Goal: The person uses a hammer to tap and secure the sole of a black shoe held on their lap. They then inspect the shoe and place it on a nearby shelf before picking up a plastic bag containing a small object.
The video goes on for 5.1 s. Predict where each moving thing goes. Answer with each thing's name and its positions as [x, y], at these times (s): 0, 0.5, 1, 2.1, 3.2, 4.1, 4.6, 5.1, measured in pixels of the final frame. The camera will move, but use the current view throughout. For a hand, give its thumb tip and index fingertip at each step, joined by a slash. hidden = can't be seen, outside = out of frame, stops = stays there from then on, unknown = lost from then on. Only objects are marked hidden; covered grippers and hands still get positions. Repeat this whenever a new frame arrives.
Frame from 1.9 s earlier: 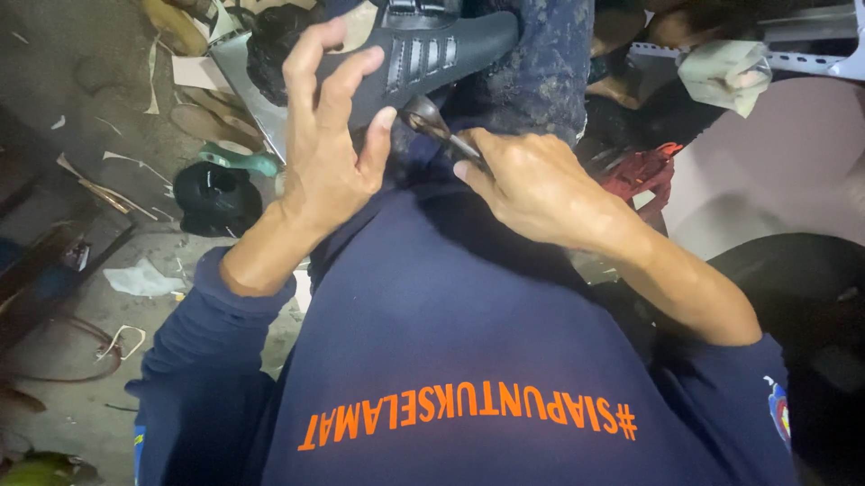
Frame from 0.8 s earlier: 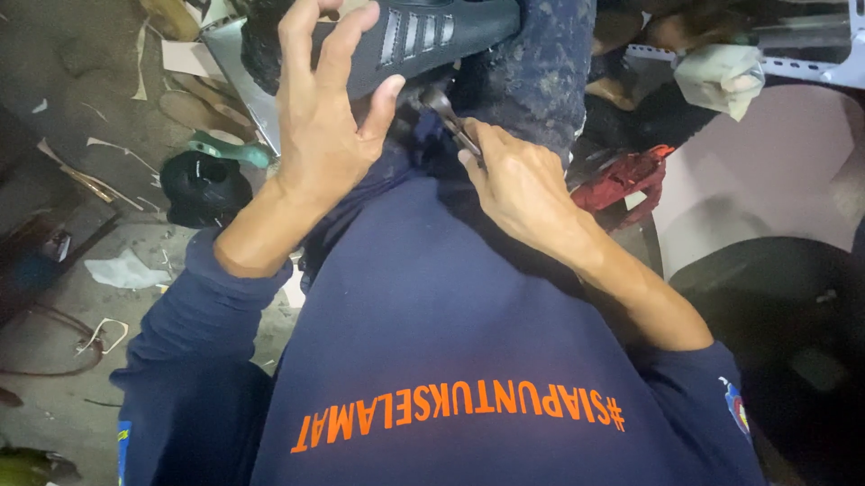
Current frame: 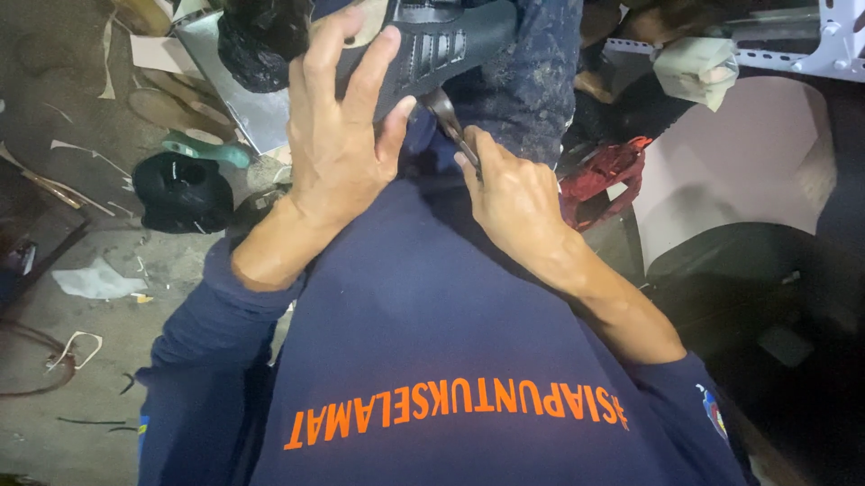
black shoe on a wooden last: [412, 51] [395, 42] [458, 24] outside [465, 2] outside outside outside
metal pincers: [457, 132] [445, 119] [500, 181] stops
cobbler's hammer with wooden handle: hidden hidden hidden [558, 23] [532, 4] outside outside [434, 15]
left hand: [404, 92]/[391, 38] [399, 76]/[370, 14] [440, 28]/outside outside [446, 40]/outside [444, 26]/outside [455, 23]/outside [453, 9]/outside
right hand: [462, 161]/[471, 139] [452, 142]/[462, 132] unknown

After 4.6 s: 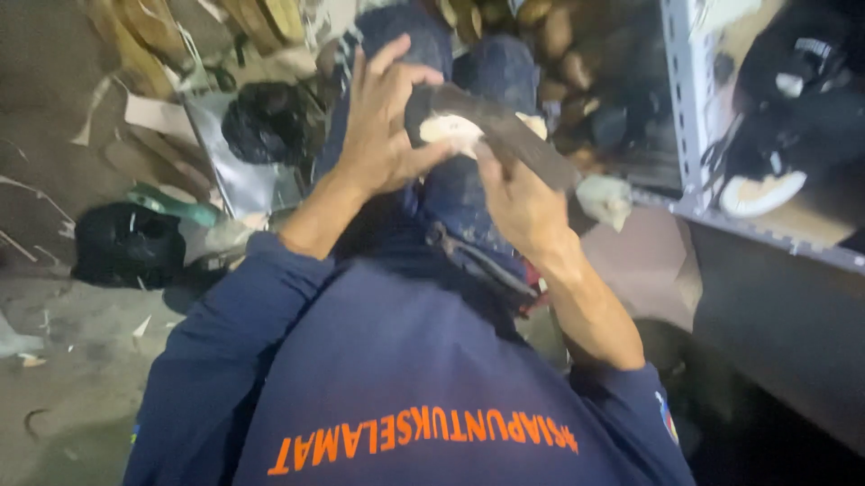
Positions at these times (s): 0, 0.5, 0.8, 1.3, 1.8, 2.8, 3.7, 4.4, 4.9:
black shoe on a wooden last: [466, 121] [478, 107] [472, 106] [462, 103] [470, 96] [381, 70] [447, 99] [385, 39] [460, 82]
metal pincers: [476, 262] [476, 262] [476, 262] [476, 262] [476, 262] [468, 252] [459, 216] [691, 10] [523, 197]
cobbler's hammer with wooden handle: [511, 138] [465, 141] [469, 134] [536, 104] [473, 128] [733, 77] stops
left hand: [459, 141]/[435, 78] [454, 130]/[433, 65] [452, 126]/[427, 69] [373, 53]/[435, 62] [379, 42]/[433, 56] [404, 57]/outside [470, 114]/[459, 43] [391, 18]/outside [439, 99]/[457, 26]
right hand: [486, 146]/[494, 137] [519, 151]/[447, 141] [459, 144]/[471, 132] [529, 107]/[513, 130] [462, 128]/[464, 125] [478, 255]/[482, 250] [450, 220]/[432, 224] [692, 14]/outside [523, 210]/[498, 211]

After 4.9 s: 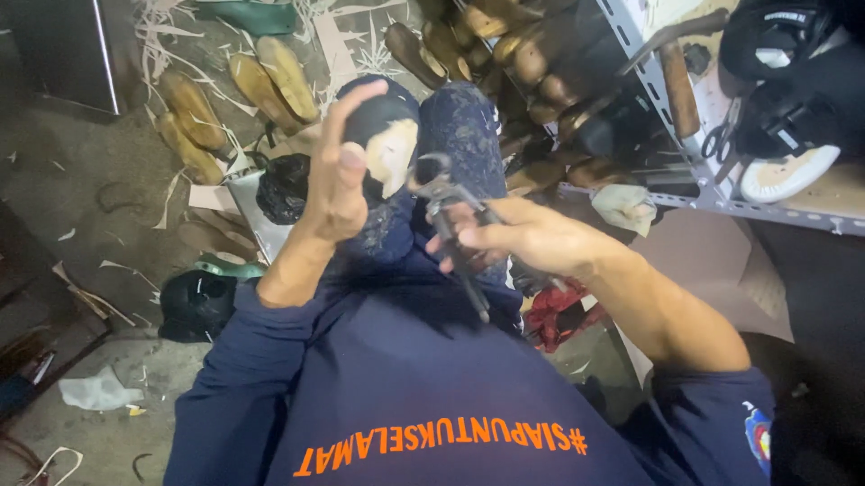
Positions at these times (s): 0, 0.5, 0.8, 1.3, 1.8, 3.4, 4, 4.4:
black shoe on a wooden last: [378, 138] [381, 136] [388, 139] [413, 151] [397, 140] [446, 181] [454, 183] [446, 189]
metal pincers: [454, 223] [430, 196] [633, 59] [493, 189] [464, 192] hidden hidden hidden
cobbler's hammer with wooden handle: [676, 65] [676, 65] [676, 65] [676, 65] [676, 65] [664, 162] [616, 216] [524, 225]
left hand: [349, 157]/[377, 93] [354, 149]/[378, 90] [355, 120]/[385, 77] [405, 162]/[426, 113] [378, 126]/[408, 90] [441, 221]/[456, 143] [443, 220]/[466, 144] [434, 216]/[460, 145]
right hand: [462, 234]/[450, 237] [444, 217]/[437, 207] [616, 90]/[615, 65] [502, 210]/[509, 221] [472, 211]/[474, 187] [622, 206]/[611, 203] [524, 231]/[514, 232] [528, 212]/[542, 204]

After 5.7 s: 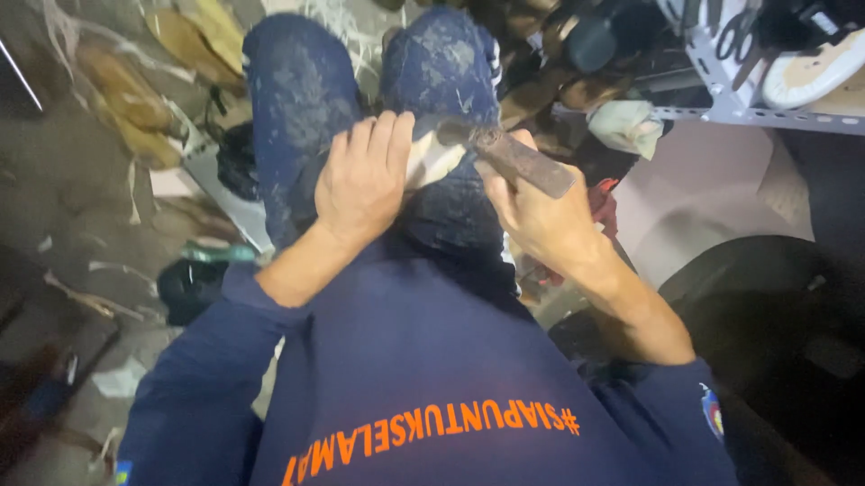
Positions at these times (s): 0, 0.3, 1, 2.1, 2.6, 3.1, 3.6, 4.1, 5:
black shoe on a wooden last: [416, 159] [411, 149] [414, 140] [415, 166] [346, 166] [325, 143] [335, 158] [343, 154] [358, 141]
cobbler's hammer with wooden handle: [507, 153] [567, 151] [538, 170] [616, 187] [303, 230] [391, 137] [341, 154] [378, 151] [466, 189]
left hand: [400, 142]/[406, 111] [405, 158]/[397, 100] [409, 170]/[406, 97] [428, 179]/[419, 127] [345, 171]/[313, 128] [326, 164]/[282, 116] [327, 168]/[285, 124] [322, 161]/[282, 120] [375, 179]/[322, 116]
right hand: [484, 154]/[488, 152] [511, 152]/[508, 156] [466, 181]/[476, 164] [586, 178]/[586, 178] [384, 193]/[386, 185] [380, 148]/[385, 135] [378, 136]/[394, 156] [412, 150]/[430, 171] [481, 167]/[476, 156]

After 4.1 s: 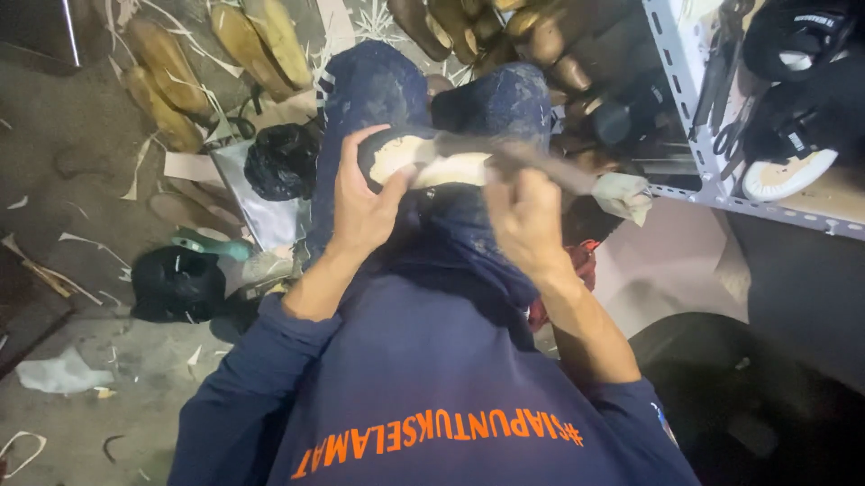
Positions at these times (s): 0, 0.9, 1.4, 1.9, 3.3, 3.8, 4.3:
black shoe on a wooden last: [430, 162] [440, 154] [448, 155] [443, 153] [482, 146] [522, 194] [483, 219]
cobbler's hammer with wooden handle: [520, 159] [597, 181] [504, 171] [547, 157] [615, 200] [626, 210] [590, 201]
left hand: [409, 165]/[383, 122] [443, 191]/[418, 126] [460, 179]/[429, 131] [470, 178]/[422, 132] [490, 177]/[485, 113] [507, 236]/[546, 149] [477, 253]/[486, 212]
right hand: [493, 170]/[499, 192] [566, 193]/[560, 184] [496, 175]/[503, 157] [539, 155]/[531, 142] [605, 196]/[602, 184] [607, 209]/[591, 227] [566, 199]/[552, 220]

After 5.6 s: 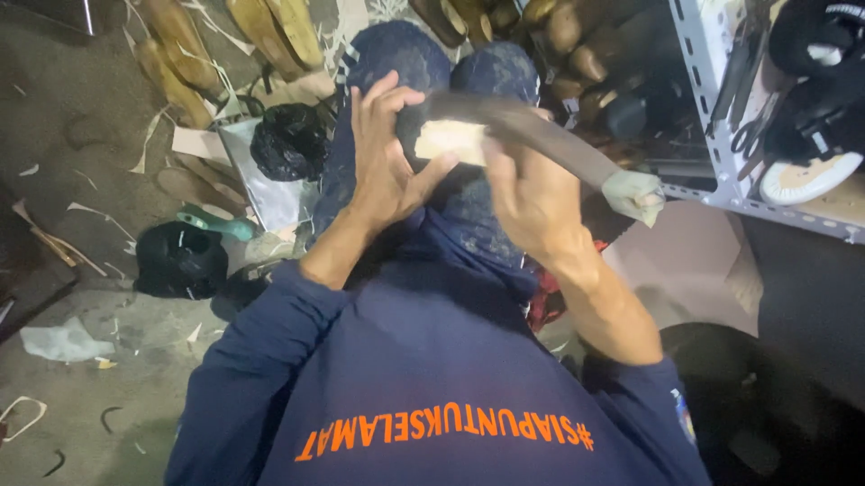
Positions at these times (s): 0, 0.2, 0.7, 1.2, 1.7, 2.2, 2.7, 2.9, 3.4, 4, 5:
black shoe on a wooden last: [457, 135] [458, 138] [461, 133] [467, 135] [456, 177] [456, 126] [466, 124] [482, 131] [494, 121] [458, 149] [513, 126]
cobbler's hammer with wooden handle: [530, 132] [509, 135] [543, 145] [589, 145] [647, 176] [606, 219] [503, 234] [560, 226] [591, 182] [578, 131] [545, 202]
left hand: [454, 150]/[416, 94] [450, 150]/[415, 91] [446, 143]/[411, 89] [449, 149]/[413, 93] [412, 201]/[380, 157] [429, 171]/[397, 110] [451, 176]/[431, 97] [478, 165]/[467, 118] [491, 170]/[490, 135] [474, 187]/[483, 181] [510, 160]/[486, 117]
right hand: [495, 141]/[483, 146] [490, 134]/[483, 126] [534, 145]/[524, 123] [563, 142]/[558, 163] [631, 168]/[594, 205] [560, 213]/[541, 213] [480, 231]/[478, 224] [530, 223]/[532, 212] [565, 167]/[568, 165] [551, 141]/[557, 141] [525, 199]/[532, 189]

